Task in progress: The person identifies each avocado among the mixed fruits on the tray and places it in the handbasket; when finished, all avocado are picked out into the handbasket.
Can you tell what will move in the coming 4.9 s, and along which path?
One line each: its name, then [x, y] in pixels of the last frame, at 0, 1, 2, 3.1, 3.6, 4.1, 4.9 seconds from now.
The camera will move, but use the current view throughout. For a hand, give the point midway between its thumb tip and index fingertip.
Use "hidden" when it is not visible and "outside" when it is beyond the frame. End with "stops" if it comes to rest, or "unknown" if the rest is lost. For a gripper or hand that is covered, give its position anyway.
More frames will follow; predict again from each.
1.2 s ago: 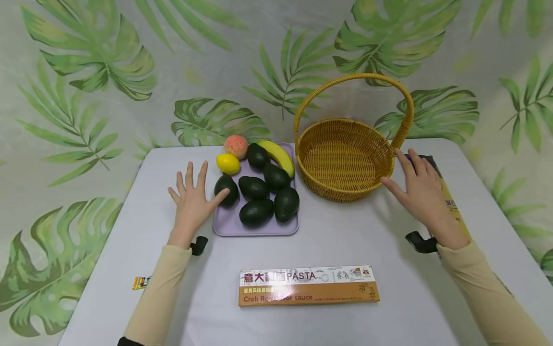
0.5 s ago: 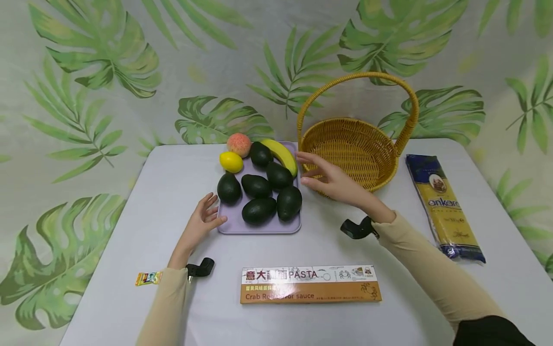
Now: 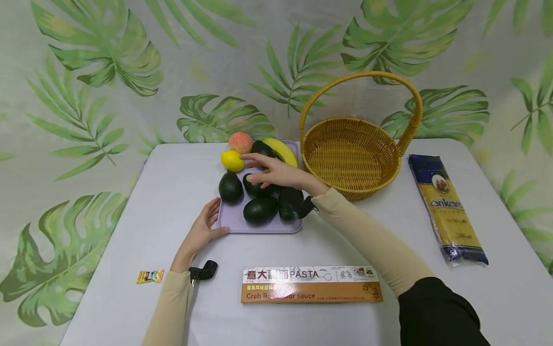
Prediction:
dark green avocado: [231, 187] [230, 187] [267, 168] [353, 145] [340, 143] [322, 148] [321, 149]
right hand: [248, 168] [226, 183] [271, 161] [359, 137] [343, 136] [325, 140] [339, 135]

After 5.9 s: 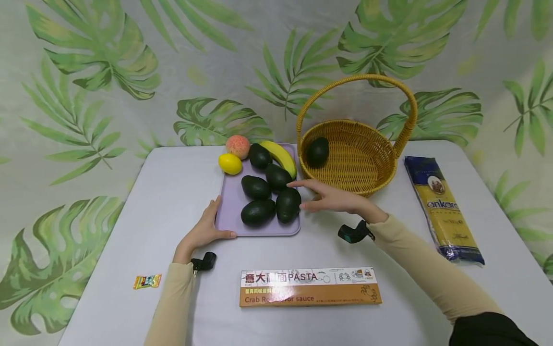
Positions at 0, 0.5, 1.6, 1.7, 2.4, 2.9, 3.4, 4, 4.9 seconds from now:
dark green avocado: [288, 205] [287, 206] [311, 179] [321, 172] [348, 147] [343, 143] [336, 144] [343, 147] [357, 157]
right hand: [298, 196] [285, 201] [317, 171] [327, 164] [349, 138] [342, 136] [340, 140] [350, 136] [293, 191]

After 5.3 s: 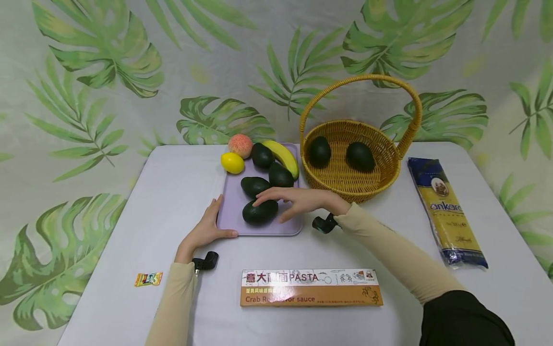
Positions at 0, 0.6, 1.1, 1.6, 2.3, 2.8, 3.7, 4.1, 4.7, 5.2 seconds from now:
dark green avocado: [260, 211] [257, 211] [260, 210] [308, 174] [354, 140] [343, 137] [340, 149] stops
right hand: [271, 212] [261, 217] [262, 212] [312, 171] [360, 133] [345, 131] [344, 143] [354, 137] [328, 162] [286, 186]

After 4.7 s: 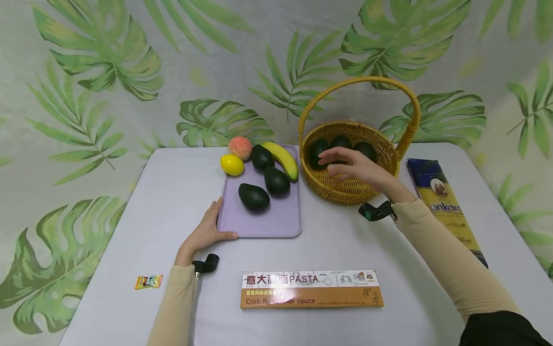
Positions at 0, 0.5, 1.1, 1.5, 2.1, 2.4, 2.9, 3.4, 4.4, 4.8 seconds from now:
dark green avocado: [254, 198] [254, 198] [254, 198] [252, 199] [262, 194] [289, 177] [344, 160] [342, 167] [328, 175] [329, 175]
right hand: [327, 164] [285, 187] [258, 194] [250, 199] [260, 192] [292, 173] [344, 153] [342, 163] [335, 168] [335, 160]

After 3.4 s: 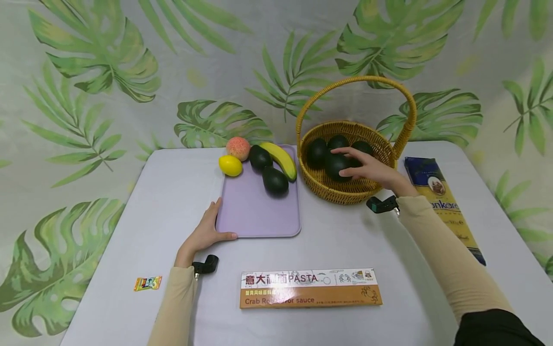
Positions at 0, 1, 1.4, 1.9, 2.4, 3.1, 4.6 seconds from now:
dark green avocado: [339, 166] [325, 174] stops
dark green avocado: [275, 183] [275, 183] [275, 183] [275, 183] [275, 182] [274, 184] [361, 163]
right hand: [339, 162] [332, 167] [332, 159] [294, 175] [273, 182] [270, 182] [362, 159]

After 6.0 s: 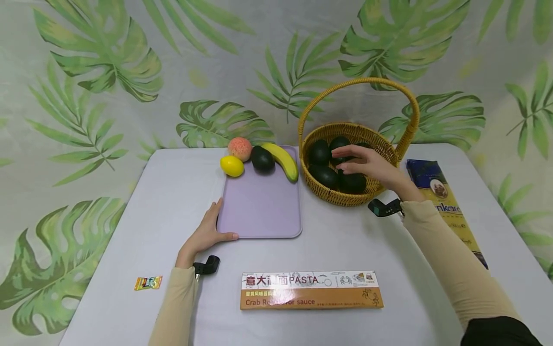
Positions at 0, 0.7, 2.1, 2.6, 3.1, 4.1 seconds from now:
dark green avocado: [263, 160] [263, 160] [259, 165] [271, 165] [349, 166] [375, 167]
right hand: [340, 160] [274, 165] [258, 164] [272, 166] [351, 164] [373, 165]

